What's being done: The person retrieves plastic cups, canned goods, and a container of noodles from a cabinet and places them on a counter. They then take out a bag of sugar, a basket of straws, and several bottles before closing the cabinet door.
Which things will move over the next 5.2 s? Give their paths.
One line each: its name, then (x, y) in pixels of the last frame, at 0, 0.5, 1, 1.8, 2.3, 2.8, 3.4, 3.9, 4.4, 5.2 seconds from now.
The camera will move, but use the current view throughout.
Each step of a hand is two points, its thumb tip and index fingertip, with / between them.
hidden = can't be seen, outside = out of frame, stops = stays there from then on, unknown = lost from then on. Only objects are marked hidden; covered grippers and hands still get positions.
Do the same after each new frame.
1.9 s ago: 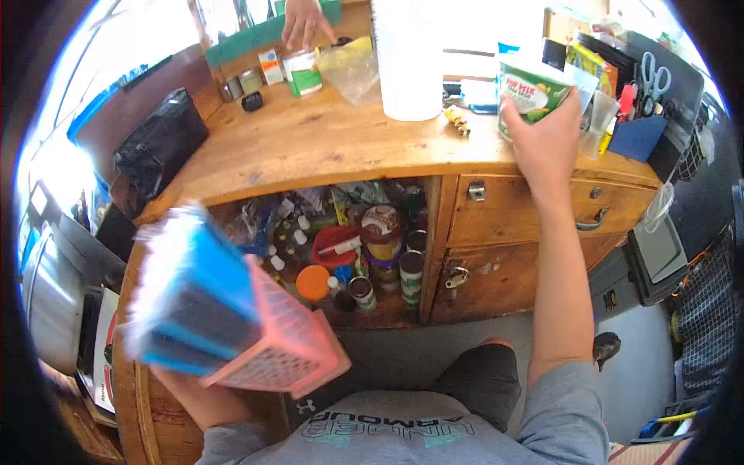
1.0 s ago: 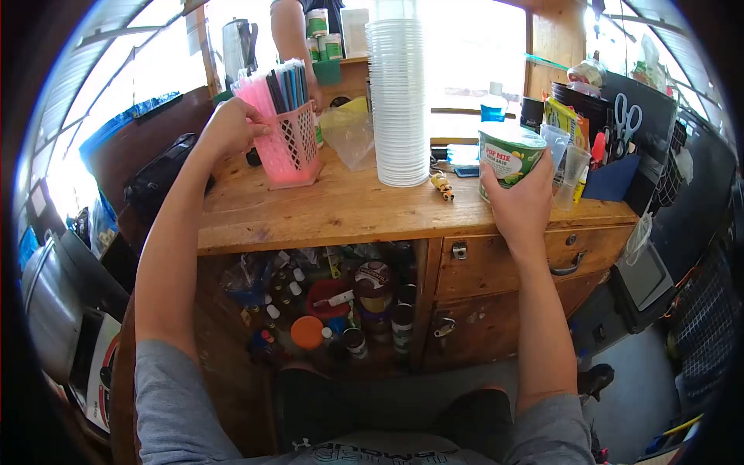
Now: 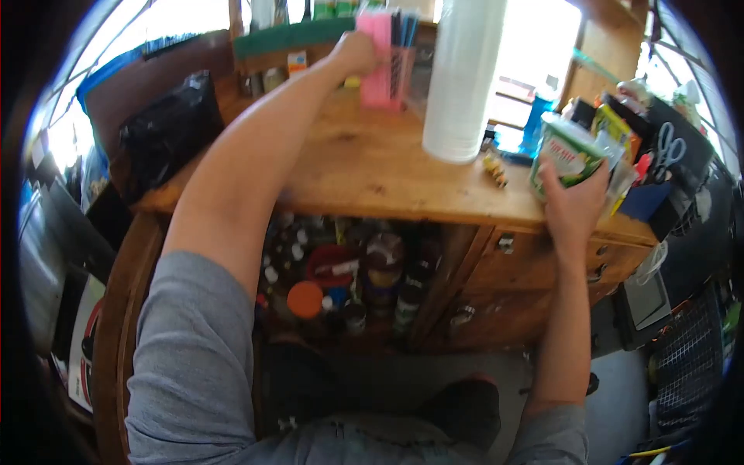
pink basket of straws: (386, 67) (380, 89) stops
striped container with orange lid: (305, 301) (305, 301) (311, 300) (314, 307) (308, 321) (324, 350) (172, 133) (188, 137) (201, 158) (201, 158)
small dark sauce bottle with white cap: (338, 269) (338, 269) (338, 269) (338, 269) (338, 269) (338, 269) (338, 269) (338, 269) (342, 266) (299, 268)
green Pop Mie noodle cup: (568, 156) (566, 156) (563, 156) (562, 165) (562, 171) (559, 159) (562, 156) stops
left hand: (388, 60)/(368, 48) (305, 303)/(309, 290) (316, 321)/(308, 288) (311, 324)/(310, 280) (304, 337)/(304, 293) (302, 366)/(316, 293) (134, 101)/(166, 22) (194, 98)/(176, 67) (337, 262)/(335, 249) (311, 284)/(297, 267)
right hand: (546, 160)/(593, 153) (543, 156)/(576, 152) (540, 161)/(563, 151) (542, 160)/(555, 149) (548, 159)/(579, 147) (545, 157)/(576, 146) (544, 156)/(579, 145) (541, 157)/(574, 149) stops

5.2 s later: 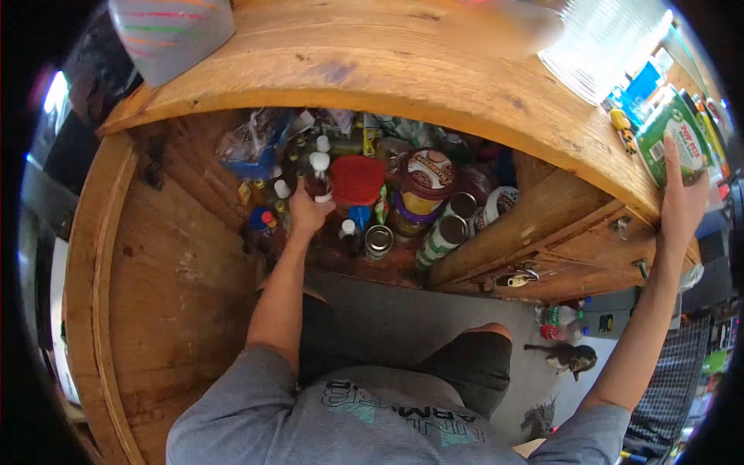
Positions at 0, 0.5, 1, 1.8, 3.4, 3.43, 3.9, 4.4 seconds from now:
sugar container with red lid: (356, 183) (356, 183) (356, 183) (355, 182) (341, 177) (339, 190) (130, 428) outside
small dark sauce bottle with white cap: (317, 183) (319, 227) stops
left hand: (332, 204)/(315, 182) (336, 238)/(311, 229) (331, 224)/(311, 219) (339, 191)/(336, 188) (300, 156)/(297, 166) (296, 165)/(292, 175) unknown
right hand: (668, 140)/(683, 151) (667, 141)/(682, 147) (667, 141)/(681, 145) (669, 141)/(682, 146) (671, 143)/(690, 150) (672, 143)/(690, 150) (673, 148)/(699, 159) (673, 149)/(697, 157)

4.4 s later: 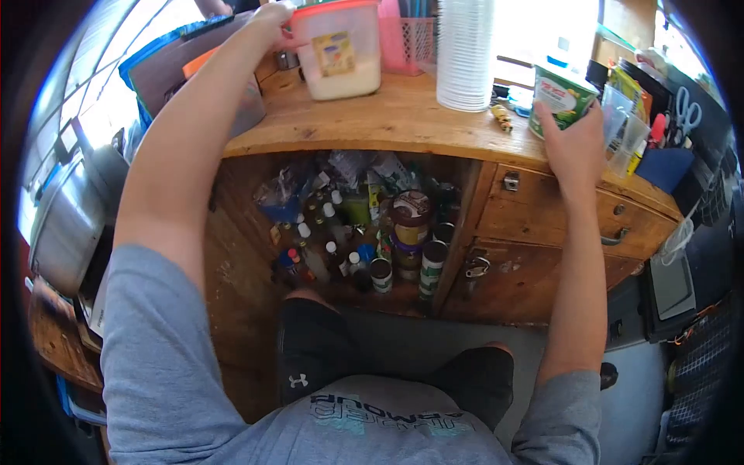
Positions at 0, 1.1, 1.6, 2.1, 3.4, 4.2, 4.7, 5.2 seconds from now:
striped container with orange lid: (238, 99) (276, 66) stops
blue basket in a plastic bag: (280, 196) (280, 196) (280, 196) (280, 196) (228, 279) hidden hidden hidden
left hand: (300, 11)/(302, 20) (290, 65)/(239, 35) (283, 66)/(243, 37) (273, 196)/(268, 187) (188, 238)/(187, 236) unknown
right hand: (541, 106)/(588, 102) (543, 103)/(586, 97) (541, 103)/(585, 98) (542, 104)/(585, 106) (552, 104)/(595, 96) (544, 107)/(581, 108) (551, 110)/(552, 99) (544, 106)/(593, 98)

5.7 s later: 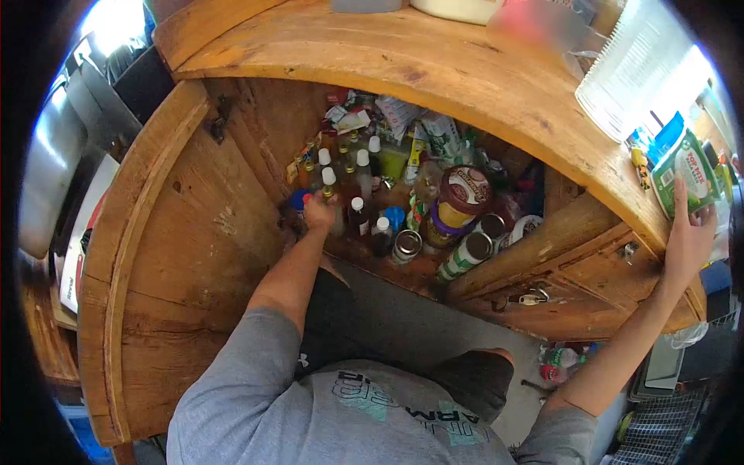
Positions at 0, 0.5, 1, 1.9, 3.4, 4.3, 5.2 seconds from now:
cloudy bottle with yellow cap: (332, 216) (271, 210) hidden outside stops
white syrup bottle with white cap: (364, 174) (364, 174) (364, 174) (364, 174) (382, 169) outside outside
left hand: (335, 197)/(324, 192) (250, 156)/(244, 146) unknown

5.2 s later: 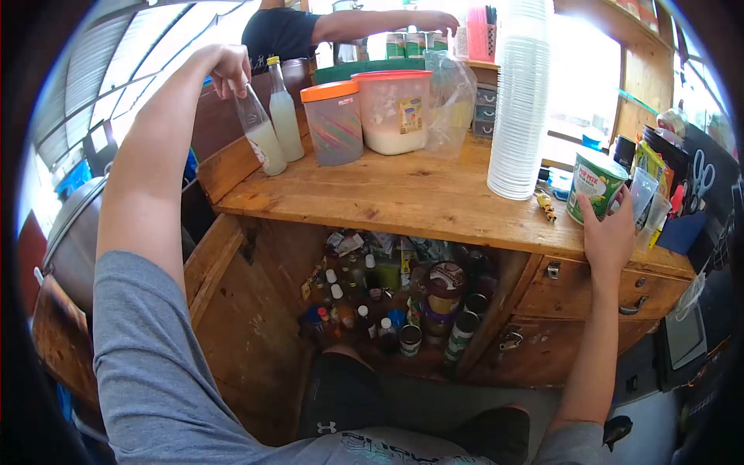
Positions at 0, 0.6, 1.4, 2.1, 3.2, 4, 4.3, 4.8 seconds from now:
orange syrup bottle with white cap: (342, 308) (342, 308) (342, 308) (336, 316) (288, 281) (279, 132) stops
clear plastic bag: (449, 105) (449, 105) (462, 139) (558, 168) (535, 195) (531, 194) (538, 188) (556, 188)
left hand: (237, 95)/(244, 83) (255, 88)/(249, 77) (445, 153)/(441, 138) (336, 305)/(329, 300) (245, 240)/(254, 225) (286, 73)/(271, 77) (276, 75)/(267, 81) (304, 265)/(305, 262)
right hand: (585, 197)/(622, 186) (584, 195)/(619, 185) (578, 208)/(634, 187) (564, 182)/(565, 172) (539, 204)/(548, 209) (530, 206)/(551, 208) (534, 204)/(551, 214) (551, 203)/(562, 210)

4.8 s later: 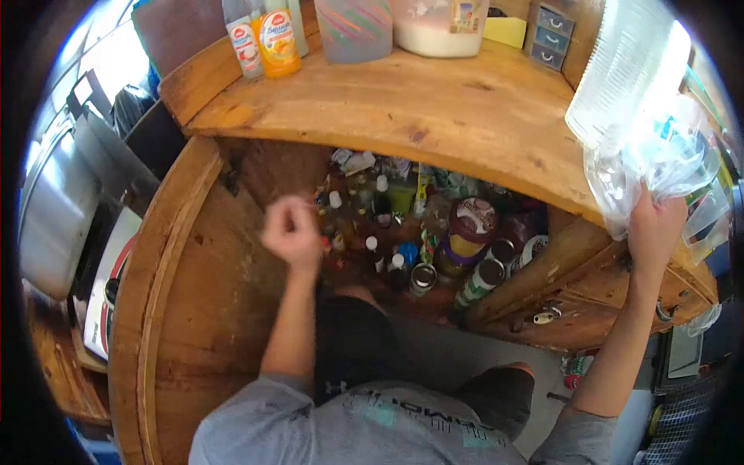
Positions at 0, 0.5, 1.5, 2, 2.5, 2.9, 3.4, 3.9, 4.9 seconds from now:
red syrup bottle with yellow cap: (362, 227) (361, 227) (120, 125) (212, 41) (227, 87) (227, 87) (227, 87) hidden hidden
dark syrup bottle with pink label: (382, 202) (382, 202) (382, 202) (382, 202) (382, 202) (382, 202) (381, 206) (397, 210) (148, 27)
clear plastic bag: (651, 163) (642, 169) (633, 161) (635, 160) (656, 163) (669, 165) (676, 182) (677, 184) (631, 154)
left hand: (302, 199)/(304, 195) (368, 213)/(359, 208) unknown
right hand: (645, 180)/(649, 190) (643, 194)/(645, 185) (635, 175)/(642, 174) (634, 175)/(643, 175) unknown

